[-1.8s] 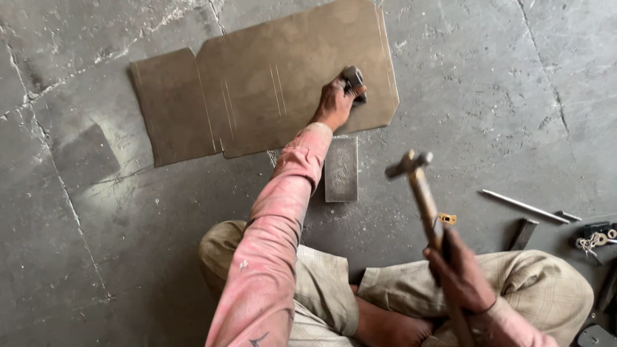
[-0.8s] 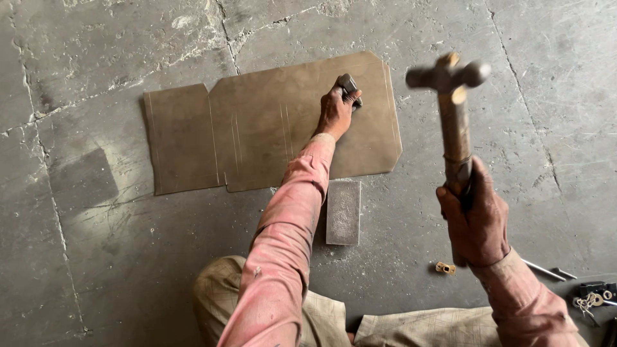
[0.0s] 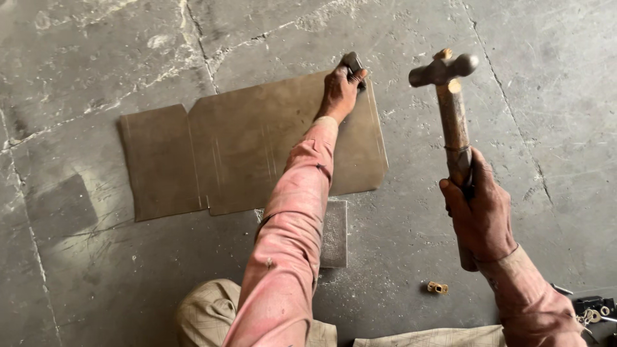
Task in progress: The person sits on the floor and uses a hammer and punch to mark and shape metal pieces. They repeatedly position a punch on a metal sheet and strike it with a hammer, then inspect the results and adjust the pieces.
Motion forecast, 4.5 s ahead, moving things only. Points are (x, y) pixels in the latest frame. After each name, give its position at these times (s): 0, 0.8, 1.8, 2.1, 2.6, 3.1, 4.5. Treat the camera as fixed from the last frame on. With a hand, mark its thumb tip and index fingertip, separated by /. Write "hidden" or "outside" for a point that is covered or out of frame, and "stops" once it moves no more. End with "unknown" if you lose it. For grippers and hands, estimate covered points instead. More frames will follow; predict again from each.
notched brown metal sheet: (255, 147) (255, 147) (255, 147) (255, 147) (255, 147) (337, 158) (390, 163)
wooden-handled ball-peen hammer: (456, 143) (483, 166) (458, 302) outside outside stops
dark tapered steel chisel: (354, 69) (380, 124) (372, 205) (345, 333) (295, 330) stops
flat steel chisel with flared head: (527, 306) (527, 306) (527, 306) (527, 306) (527, 306) hidden (390, 267)
left hand: (366, 67)/(357, 70) (384, 122)/(370, 122) (370, 173)/(365, 178) (346, 292)/(339, 268) (226, 205)/(223, 206) (229, 193)/(246, 192) (393, 292)/(393, 274)
right hand: (446, 182)/(465, 143) (462, 201)/(484, 161) (446, 314)/(447, 289) outside (406, 158)/(400, 159) (493, 173)/(492, 180) (390, 274)/(409, 263)

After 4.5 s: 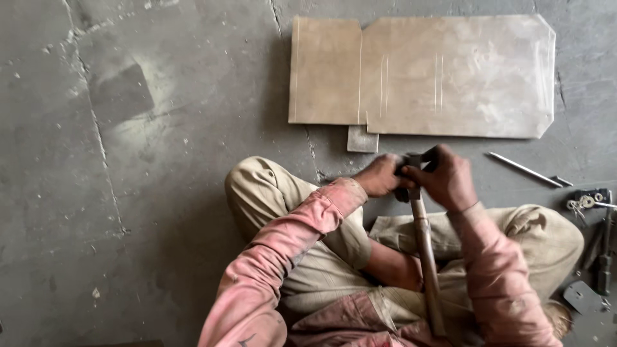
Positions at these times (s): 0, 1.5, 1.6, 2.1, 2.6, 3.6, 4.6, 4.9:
wooden-handled ball-peen hammer: (424, 236) (455, 129) (521, 119) (494, 86) (484, 96) (445, 127) (336, 209) (336, 209)
flat steel chisel with flared head: (409, 173) (358, 103) (358, 106) (362, 104) (364, 102) (366, 105) (344, 98) (346, 100)
left hand: (412, 188)/(413, 176) (359, 107)/(360, 91) (359, 108)/(360, 95) (361, 107)/(361, 94) (358, 103)/(364, 91) (368, 106)/(366, 93) (347, 97)/(347, 99) (349, 100)/(346, 102)
right hand: (413, 168)/(429, 160) (455, 173)/(459, 163) (487, 152)/(488, 157) (471, 131)/(480, 127) (455, 141)/(470, 130) (442, 146)/(469, 112) (371, 129)/(372, 126) (382, 104)/(386, 113)

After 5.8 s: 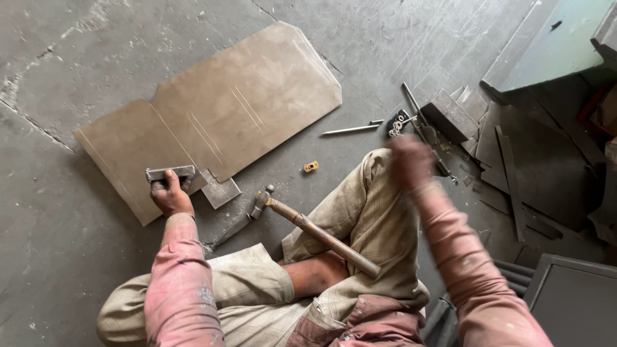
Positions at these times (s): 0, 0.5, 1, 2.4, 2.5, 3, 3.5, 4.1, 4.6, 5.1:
notched brown metal sheet: (212, 120) (212, 120) (212, 120) (212, 120) (212, 120) (212, 120) (217, 119) (214, 113) (232, 116) (247, 123)
wooden-handled ball-peen hammer: (313, 231) (284, 201) (246, 178) (237, 181) (233, 177) (305, 224) (308, 225) (307, 232) (312, 242) (312, 242)
flat steel chisel with flared head: (171, 173) (142, 193) (136, 194) (132, 197) (125, 192) (123, 205) (88, 234) (239, 262) stops
left hand: (166, 172)/(169, 171) (151, 184)/(156, 180) (149, 184)/(158, 181) (142, 182)/(150, 180) (143, 182)/(154, 181) (153, 172)/(149, 179) (115, 214)/(109, 220) (181, 209)/(183, 219) (130, 211)/(134, 218) (152, 204)/(157, 206)
right hand: (392, 143)/(393, 146) (273, 220)/(256, 191) (244, 197)/(226, 181) (236, 193)/(212, 181) (237, 196)/(215, 184) (290, 233)/(286, 216) (292, 231)/(289, 216) (287, 233)/(287, 217) (295, 182)/(292, 180) (287, 158)/(283, 163)

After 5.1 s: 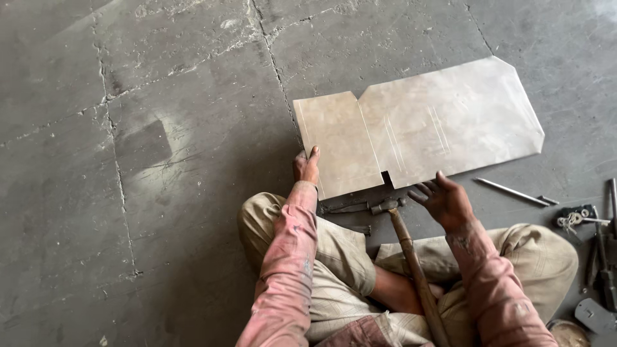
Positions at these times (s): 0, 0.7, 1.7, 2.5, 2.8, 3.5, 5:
notched brown metal sheet: (419, 128) (336, 84) (344, 101) (325, 94) (317, 90) (313, 72) (353, 87)
wooden-handled ball-peen hammer: (412, 260) (403, 260) (387, 174) (406, 253) (411, 257) stops
rectangular steel block: (352, 166) (352, 166) (352, 166) (352, 166) (352, 166) (371, 154) (455, 146)
left hand: (316, 147)/(315, 151) (332, 124)/(328, 121) (335, 139)/(327, 140) (309, 125)/(304, 127) (337, 149)/(332, 154) (351, 149)/(330, 120) (334, 163)/(333, 147)
right hand: (441, 173)/(429, 177) (401, 255)/(406, 228) (392, 194)/(395, 166) (406, 255)/(408, 245) (400, 189)/(400, 189) (358, 173)/(382, 149) (376, 208)/(370, 185)

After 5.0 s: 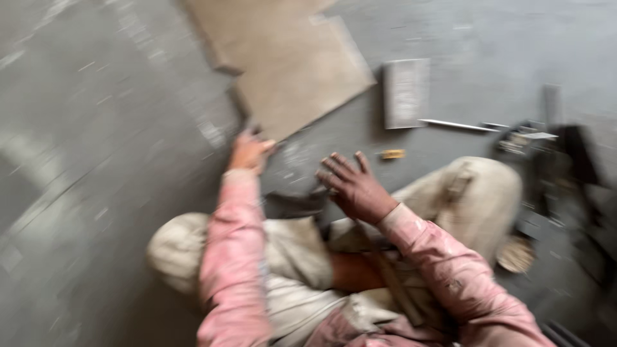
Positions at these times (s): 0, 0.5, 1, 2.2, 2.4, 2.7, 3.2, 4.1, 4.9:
notched brown metal sheet: (270, 34) outside (281, 11) (237, 48) (236, 45) (202, 58) stops
wooden-handled ball-peen hammer: (384, 265) (384, 265) (384, 265) (384, 265) (384, 265) (384, 265) (384, 265) (384, 265) (469, 149)
long silver punch rod: (459, 125) (459, 125) (459, 125) (459, 125) (459, 125) (459, 125) (343, 127) (274, 88) (297, 95)
left hand: (273, 142)/(267, 118) (273, 124)/(267, 117) (270, 125)/(267, 121) (275, 124)/(270, 123) (263, 121)/(255, 128) (272, 116)/(268, 118) (323, 153)/(328, 148) (275, 110)/(275, 106) (279, 118)/(288, 110)
right hand: (332, 197)/(320, 172) (518, 186)/(528, 168) (534, 172)/(530, 162) (278, 168)/(277, 140) (352, 137)/(347, 135) (456, 113)/(460, 117) (377, 142)/(383, 141) (385, 224)/(369, 214) (426, 184)/(424, 184)

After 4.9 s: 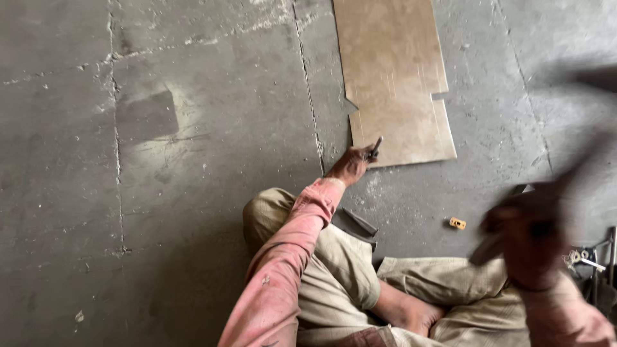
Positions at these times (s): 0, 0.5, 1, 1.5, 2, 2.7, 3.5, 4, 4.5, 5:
notched brown metal sheet: (393, 66) (393, 66) (393, 66) (385, 56) (366, 56) (357, 56) stops
wooden-handled ball-peen hammer: (569, 178) (570, 180) (440, 232) (436, 256) (437, 249) (435, 246) (433, 184) (432, 183) (427, 227) (419, 256)
long silver punch rod: (375, 148) (375, 145) (382, 121) (301, 106) (277, 98) (352, 121) (368, 135) (366, 136) (365, 124) hidden
left hand: (370, 151)/(379, 148) (371, 149)/(378, 147) (375, 140)/(372, 146) (315, 120)/(310, 118) (287, 107)/(285, 110) (361, 131)/(363, 127) (364, 142)/(370, 147) (365, 149)/(370, 140) (364, 137)/(366, 142) (358, 181)/(351, 176)
right hand: (509, 217)/(510, 214) (566, 187)/(532, 200) (432, 247)/(432, 244) (428, 258)/(425, 258) (431, 256)/(425, 254) (425, 255)/(424, 250) (440, 193)/(450, 196) (438, 204)/(451, 193) (427, 251)/(428, 241) (493, 202)/(516, 206)

